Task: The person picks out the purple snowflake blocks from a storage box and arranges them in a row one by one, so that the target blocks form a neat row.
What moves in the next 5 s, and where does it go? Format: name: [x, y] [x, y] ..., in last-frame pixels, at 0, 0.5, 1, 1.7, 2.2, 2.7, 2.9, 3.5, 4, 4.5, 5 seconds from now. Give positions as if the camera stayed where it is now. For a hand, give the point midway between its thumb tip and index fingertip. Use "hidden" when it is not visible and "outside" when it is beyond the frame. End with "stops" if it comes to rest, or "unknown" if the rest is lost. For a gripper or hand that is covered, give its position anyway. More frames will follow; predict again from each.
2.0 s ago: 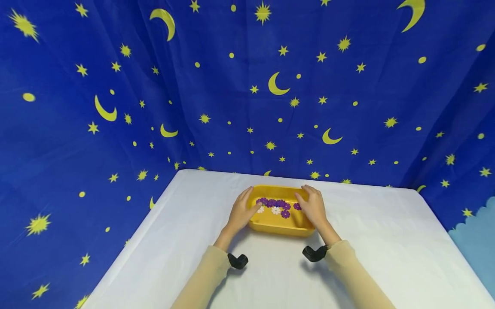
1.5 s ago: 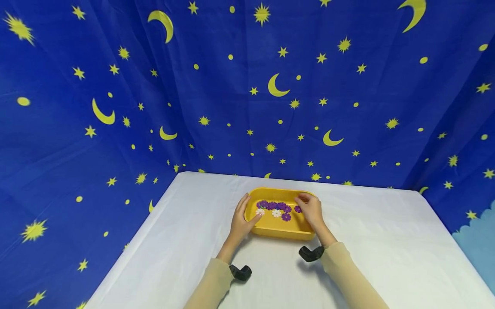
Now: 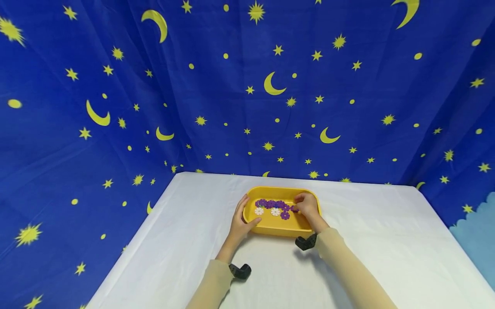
purple snowflake block: [295, 209] [293, 209] [293, 205] [293, 194] [302, 193] [313, 194] [318, 194] [325, 197] [325, 205] stops
right hand: [293, 205] [291, 207] [289, 201] [290, 191] [299, 190] [311, 190] [317, 191] [324, 196] [322, 202] stops

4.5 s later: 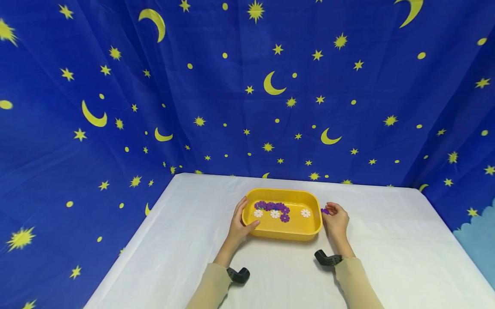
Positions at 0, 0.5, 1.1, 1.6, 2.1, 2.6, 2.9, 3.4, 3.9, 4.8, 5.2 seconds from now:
purple snowflake block: [285, 218] [285, 218] [285, 218] [285, 218] [285, 218] [285, 218] [285, 218] [284, 218] [282, 218] [284, 208] [287, 203]
right hand: [323, 208] [324, 208] [326, 201] [318, 196] [293, 198] [283, 206] [283, 213] [280, 217] [277, 217] [279, 204] [283, 200]

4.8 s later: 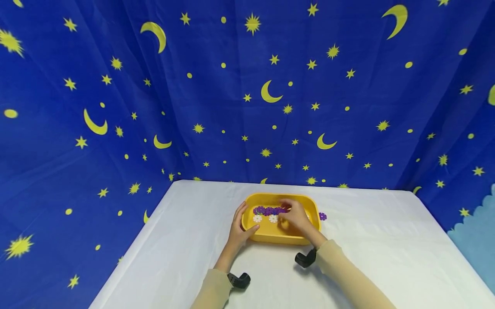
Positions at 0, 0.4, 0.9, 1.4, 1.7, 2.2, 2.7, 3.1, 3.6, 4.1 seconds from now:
purple snowflake block: [283, 212] [286, 206] [293, 204] [308, 201] [316, 202] [327, 204] [330, 211] [332, 215] stops
right hand: [277, 208] [281, 204] [289, 201] [305, 198] [314, 199] [325, 201] [329, 208] [331, 212] stops

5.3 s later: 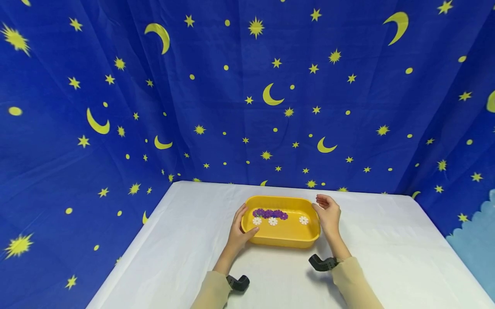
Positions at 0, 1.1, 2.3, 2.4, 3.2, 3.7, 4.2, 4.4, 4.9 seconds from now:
right hand: [314, 200] [283, 200] [275, 210] [275, 211] [275, 214] [274, 214] [273, 214] [273, 214] [272, 209]

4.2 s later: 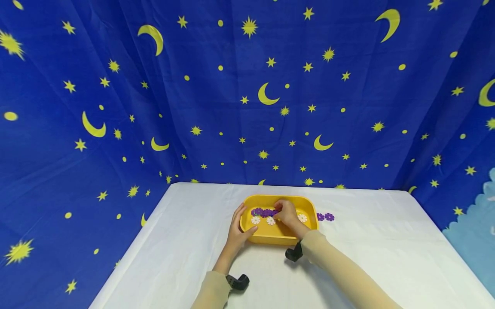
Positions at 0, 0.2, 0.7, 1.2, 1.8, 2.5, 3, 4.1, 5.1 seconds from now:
purple snowflake block: [275, 212] [275, 211] [273, 207] [275, 203] [283, 200] [295, 201] [306, 199] [333, 201] [341, 213]
right hand: [272, 213] [271, 212] [270, 208] [271, 203] [279, 198] [292, 199] [304, 198] [332, 199] [339, 211]

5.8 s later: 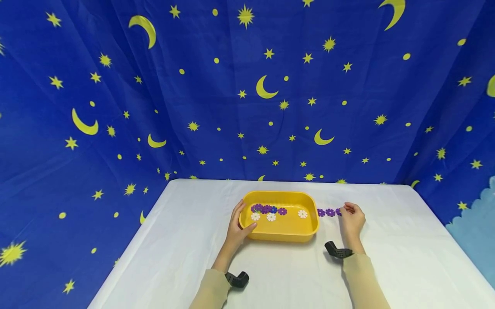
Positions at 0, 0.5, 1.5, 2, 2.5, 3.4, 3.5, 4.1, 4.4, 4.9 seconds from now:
right hand: [343, 207] [344, 201] [311, 187] [287, 193] [280, 198] [277, 208] [278, 210] [276, 211] [276, 212] [271, 208]

